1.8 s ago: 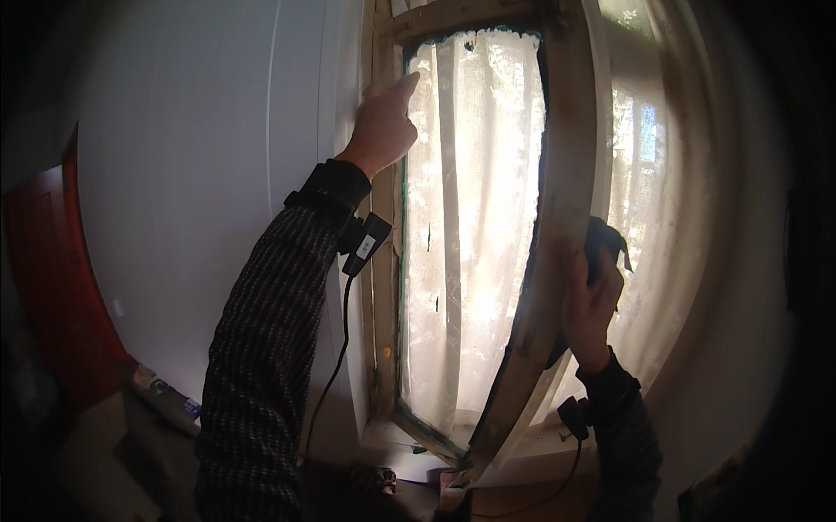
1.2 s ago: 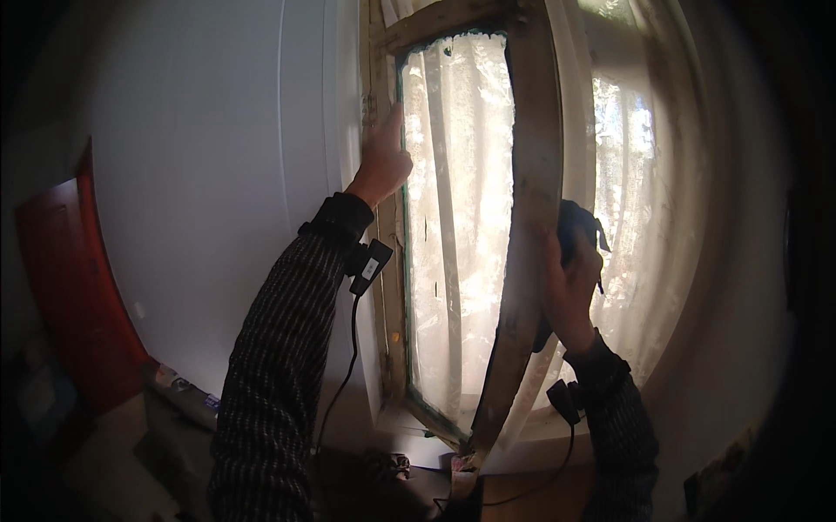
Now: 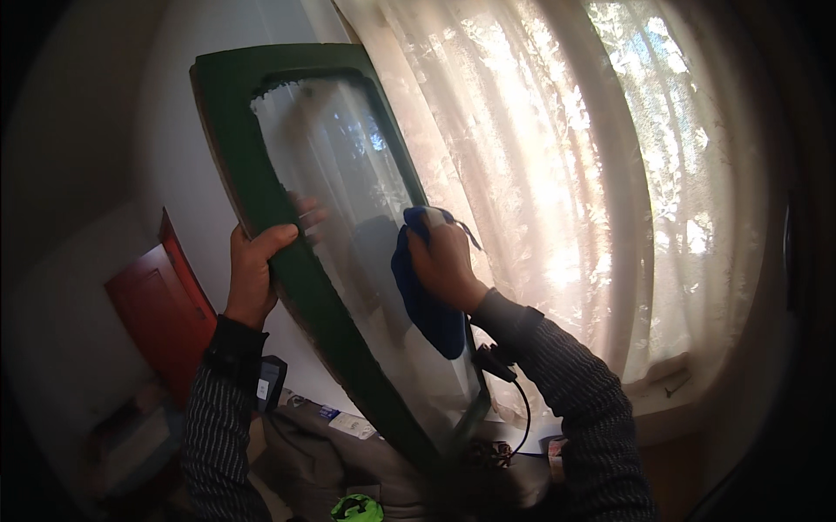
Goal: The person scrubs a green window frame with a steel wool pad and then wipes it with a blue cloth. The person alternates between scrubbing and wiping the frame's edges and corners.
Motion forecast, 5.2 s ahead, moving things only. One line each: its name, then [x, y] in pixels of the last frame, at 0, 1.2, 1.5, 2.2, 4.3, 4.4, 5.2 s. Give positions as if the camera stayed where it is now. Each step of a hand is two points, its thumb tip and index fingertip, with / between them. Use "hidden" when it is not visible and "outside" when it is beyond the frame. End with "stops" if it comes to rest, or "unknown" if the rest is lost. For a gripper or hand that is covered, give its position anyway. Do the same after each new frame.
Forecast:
green-framed glass window sash: [363, 241] [348, 231] [352, 233] [357, 252] [358, 229] [347, 236] [341, 238]
blue cloth: [425, 284] [380, 148] [422, 204] [419, 194] [365, 150] [357, 142] [326, 84]
right hand: [411, 231]/[415, 224] [360, 99]/[364, 100] [398, 164]/[396, 161] [390, 144]/[393, 141] [374, 165]/[368, 163] [366, 149]/[361, 147] [304, 109]/[297, 105]

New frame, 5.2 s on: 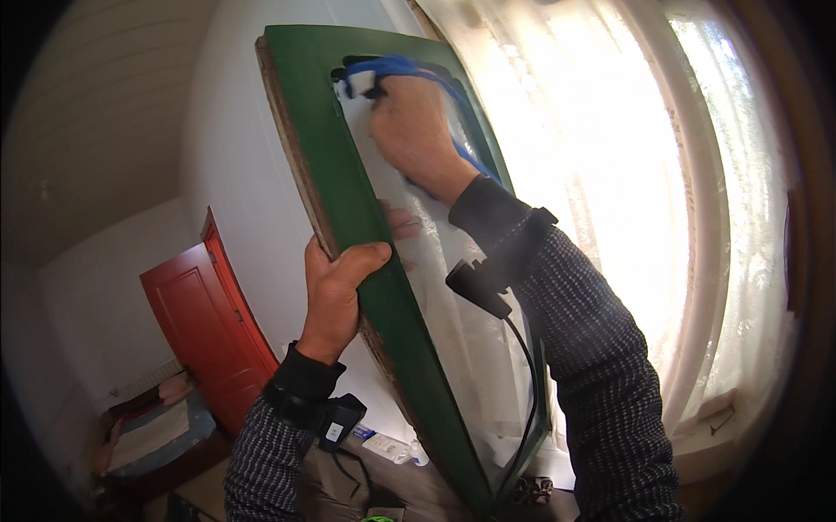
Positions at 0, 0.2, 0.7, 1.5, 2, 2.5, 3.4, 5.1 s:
green-framed glass window sash: [431, 254] [433, 250] [443, 264] [436, 269] [425, 265] [423, 274] [420, 277] hidden
blue cloth: [411, 78] [391, 117] [379, 154] [447, 412] [440, 366] [427, 262] [426, 259] outside
left hand: [378, 245]/[387, 203] [376, 247]/[385, 204] [365, 247]/[378, 220] [348, 240]/[366, 220] [330, 241]/[348, 236] [336, 242]/[351, 230] [337, 243]/[355, 247] unknown
right hand: [386, 104]/[376, 99] [404, 113]/[399, 105] [367, 133]/[357, 113] [460, 418]/[449, 402] [456, 363]/[444, 336] [391, 227]/[417, 219] [380, 212]/[404, 205] [691, 507]/[697, 498]

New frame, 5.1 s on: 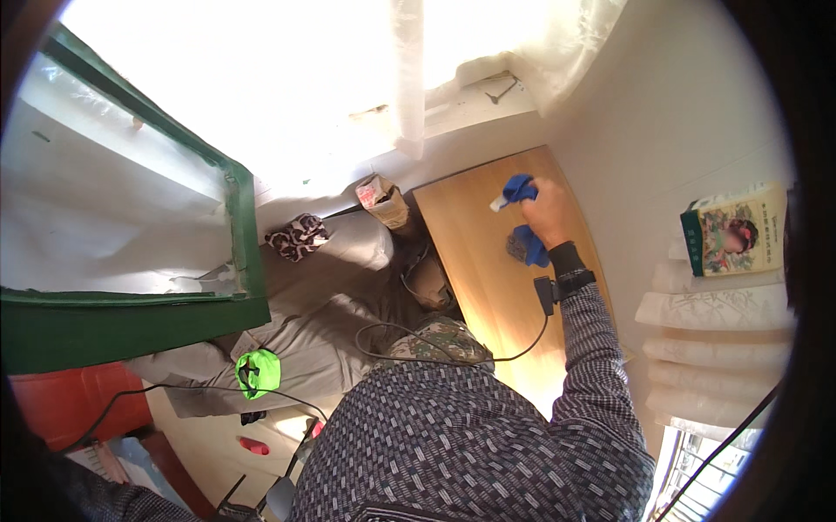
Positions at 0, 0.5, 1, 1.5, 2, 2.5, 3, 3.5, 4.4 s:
blue cloth: [525, 219] [511, 284] [507, 289] hidden hidden hidden hidden hidden hidden
steel wool pad: [516, 247] [516, 247] [500, 235] [52, 168] hidden hidden hidden hidden hidden
right hand: [528, 196]/[529, 185] [504, 283]/[505, 271] [492, 240]/[493, 232] [96, 176]/[73, 143] unknown

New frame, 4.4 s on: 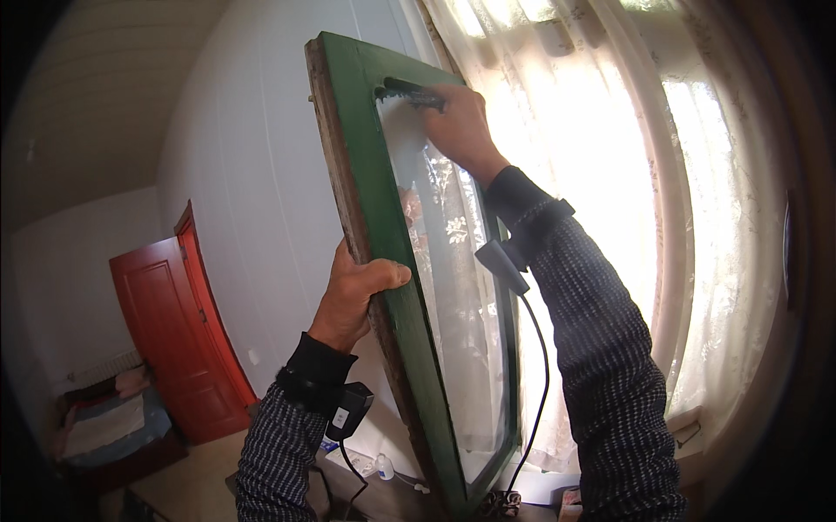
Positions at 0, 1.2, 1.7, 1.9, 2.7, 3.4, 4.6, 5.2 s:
green-framed glass window sash: [444, 274] [444, 267] [442, 267] [443, 264] [442, 257] [451, 257] [448, 251] [447, 250]
steel wool pad: [425, 100] [427, 94] [403, 91] [434, 105] [421, 112] [448, 101] [438, 101] [445, 105]
left hand: [398, 275]/[394, 202] [399, 277]/[395, 200] [401, 275]/[397, 198] [401, 273]/[397, 196] [401, 270]/[397, 194] [396, 266]/[388, 184] stops
right hand: [421, 105]/[417, 92] [417, 95]/[418, 97] [419, 101]/[419, 98] [435, 108]/[432, 104] [425, 108]/[425, 105] [448, 107]/[446, 104] [438, 109]/[431, 104] [446, 110]/[439, 105]

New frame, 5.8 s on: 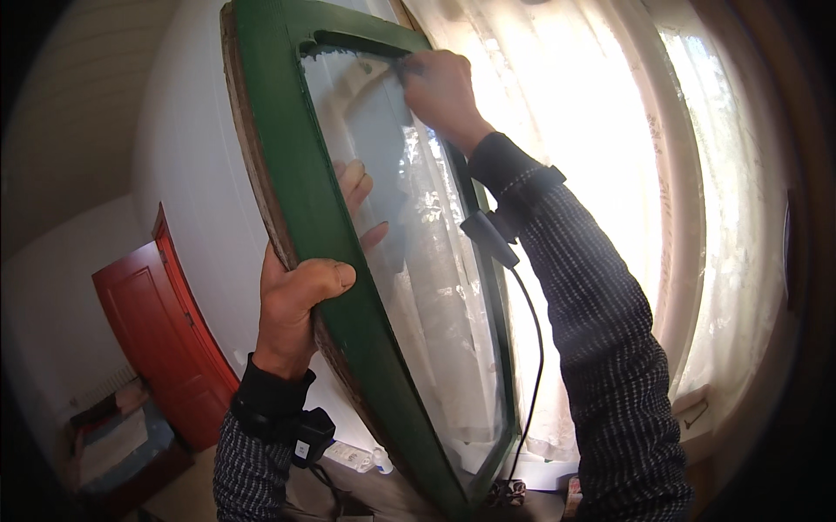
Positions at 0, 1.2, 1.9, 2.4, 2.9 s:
green-framed glass window sash: [408, 248] hidden hidden hidden [392, 344]

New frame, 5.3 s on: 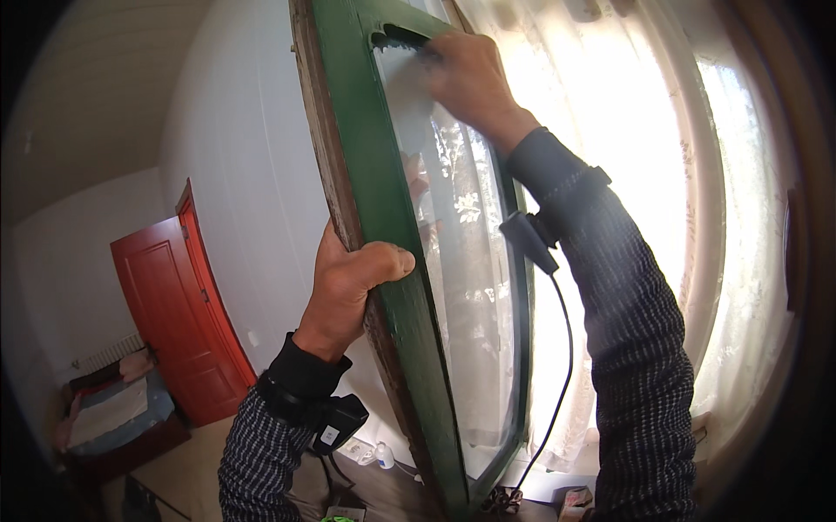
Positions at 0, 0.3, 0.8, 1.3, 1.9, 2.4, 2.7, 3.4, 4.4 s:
steel wool pad: [428, 55] [434, 55] [432, 63] [418, 55] [467, 86] [467, 92] [438, 68] [454, 70] [453, 69]
right hand: [430, 61]/[430, 58] [433, 58]/[430, 55] [440, 77]/[429, 62] [436, 68]/[426, 57] [473, 93]/[464, 80] [470, 101]/[471, 89] [448, 76]/[441, 62] [460, 79]/[454, 63] [459, 70]/[454, 61]

